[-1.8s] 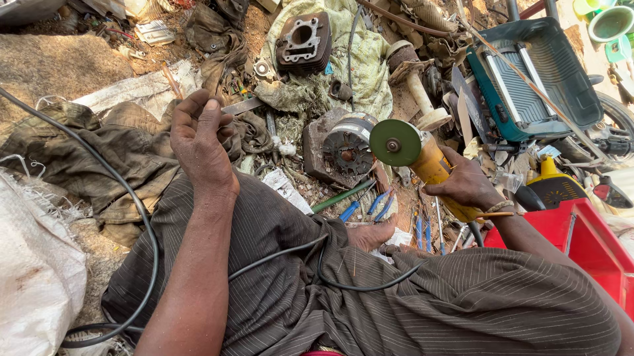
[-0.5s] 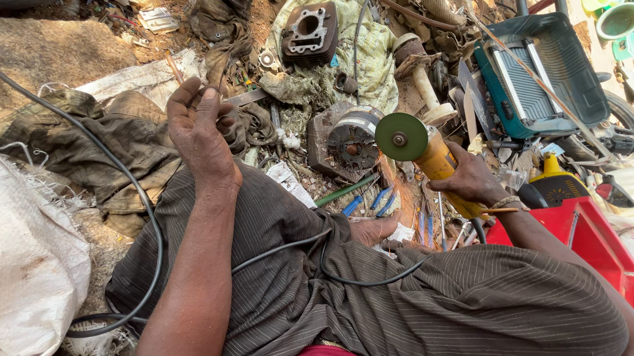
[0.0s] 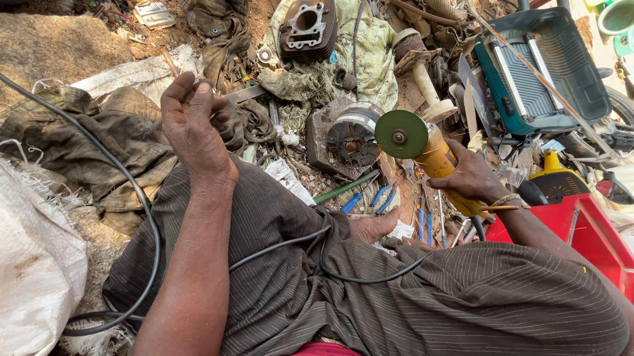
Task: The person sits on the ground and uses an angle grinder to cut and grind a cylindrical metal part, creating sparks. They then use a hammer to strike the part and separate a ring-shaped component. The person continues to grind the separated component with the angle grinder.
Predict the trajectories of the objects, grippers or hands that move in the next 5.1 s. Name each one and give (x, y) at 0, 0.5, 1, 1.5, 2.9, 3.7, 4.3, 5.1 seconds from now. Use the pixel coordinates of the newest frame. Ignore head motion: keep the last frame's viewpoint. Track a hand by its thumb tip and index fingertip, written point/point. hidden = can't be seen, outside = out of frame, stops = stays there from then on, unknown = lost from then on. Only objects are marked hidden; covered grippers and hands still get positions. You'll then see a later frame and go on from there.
yellow angle grinder with green disc: (434, 155) (434, 156) (434, 156) (436, 158) (436, 156) (438, 159) (467, 164) (455, 159)
left hand: (203, 90)/(191, 78) (202, 89)/(189, 76) (201, 88)/(187, 76) (196, 84)/(181, 73) (187, 84)/(170, 71) (181, 81)/(167, 68) (361, 229)/(340, 214) (355, 245)/(341, 229)
right hand: (430, 185)/(441, 145) (430, 185)/(441, 146) (430, 185)/(443, 152) (432, 187)/(444, 152) (431, 185)/(442, 147) (434, 188)/(445, 152) (461, 194)/(478, 148) (450, 190)/(463, 144)

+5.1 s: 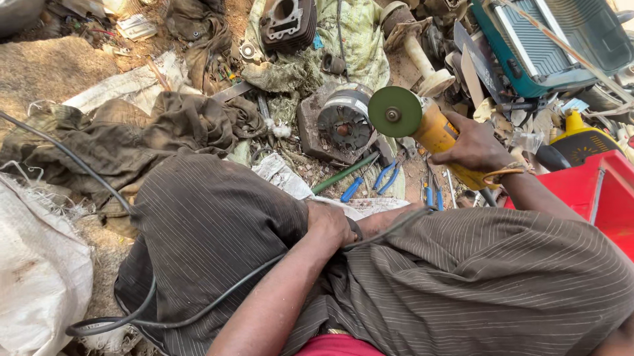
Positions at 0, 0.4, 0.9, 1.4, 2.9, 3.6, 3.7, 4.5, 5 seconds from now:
yellow angle grinder with green disc: (434, 132) (429, 129) (424, 130) (425, 129) (412, 120) (401, 115) (403, 114) stops
right hand: (433, 163)/(441, 116) (427, 159)/(435, 118) (424, 159)/(432, 117) (425, 159)/(432, 116) (410, 151)/(415, 104) (402, 146)/(408, 99) (403, 146)/(410, 98) stops

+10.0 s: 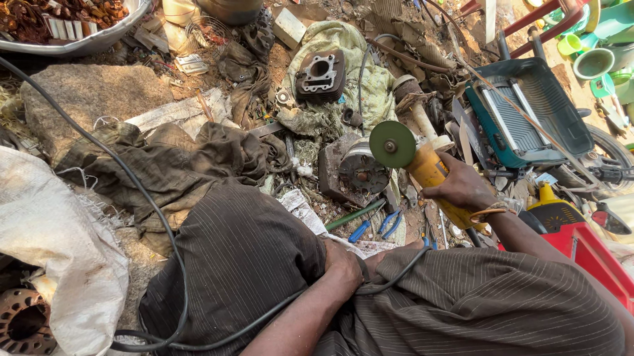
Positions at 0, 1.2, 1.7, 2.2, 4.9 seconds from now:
yellow angle grinder with green disc: (427, 168) (499, 143) (529, 147) (490, 181) hidden
left hand: (358, 277)/(347, 259) (385, 241)/(372, 253) (478, 237)/(451, 218) (482, 232)/(449, 211) outside
right hand: (425, 196)/(437, 156) (474, 166)/(485, 140) (505, 169)/(500, 145) (495, 160)/(476, 159) (449, 243)/(423, 231)

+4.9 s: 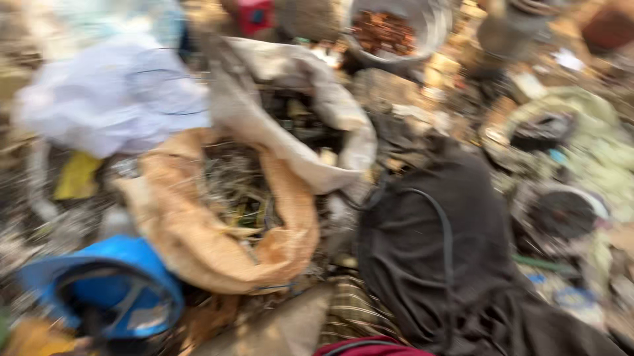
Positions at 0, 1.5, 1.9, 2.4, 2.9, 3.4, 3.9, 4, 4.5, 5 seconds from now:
cylindrical metal motor: (562, 217) (562, 217) (562, 217) (562, 217) (562, 217) (562, 217) outside (616, 213) (584, 209) (600, 213)
hammer with green handle: (550, 267) (550, 267) (550, 267) (550, 267) (550, 267) (556, 262) outside (633, 300) (605, 290) (583, 289)
left hand: (137, 275)/(124, 286) (273, 153)/(256, 134) (537, 282)/(534, 266) (543, 333)/(526, 296) (520, 268)/(504, 244) (534, 271)/(527, 264) outside outside (601, 191)/(573, 189) (608, 201)/(571, 180)
right hand: outside/(616, 297) (633, 331)/(596, 314) outside outside (618, 274)/(619, 269) (523, 249)/(545, 263) (626, 286)/(620, 282) (624, 300)/(612, 290) (593, 285)/(584, 286) (575, 287)/(566, 284)

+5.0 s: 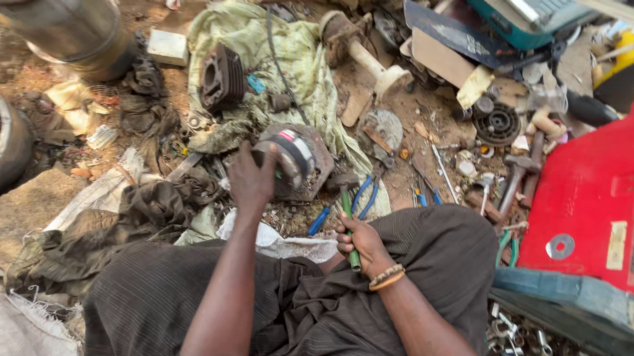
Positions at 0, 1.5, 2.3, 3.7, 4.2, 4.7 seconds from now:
cylindrical metal motor: (284, 159) (294, 179) (293, 177) (299, 185) (300, 193) (299, 177)
hammer with green handle: (348, 213) (326, 173) (394, 173) (388, 179) (350, 189) (347, 179)
left hand: (274, 147)/(245, 144) (298, 217)/(242, 177) (297, 215)/(243, 178) (300, 226)/(241, 181) stops
right hand: (345, 214)/(339, 216) (331, 205)/(339, 181) (352, 206)/(348, 211) (391, 203)/(377, 225) (350, 200)/(356, 220) (350, 204)/(357, 212)

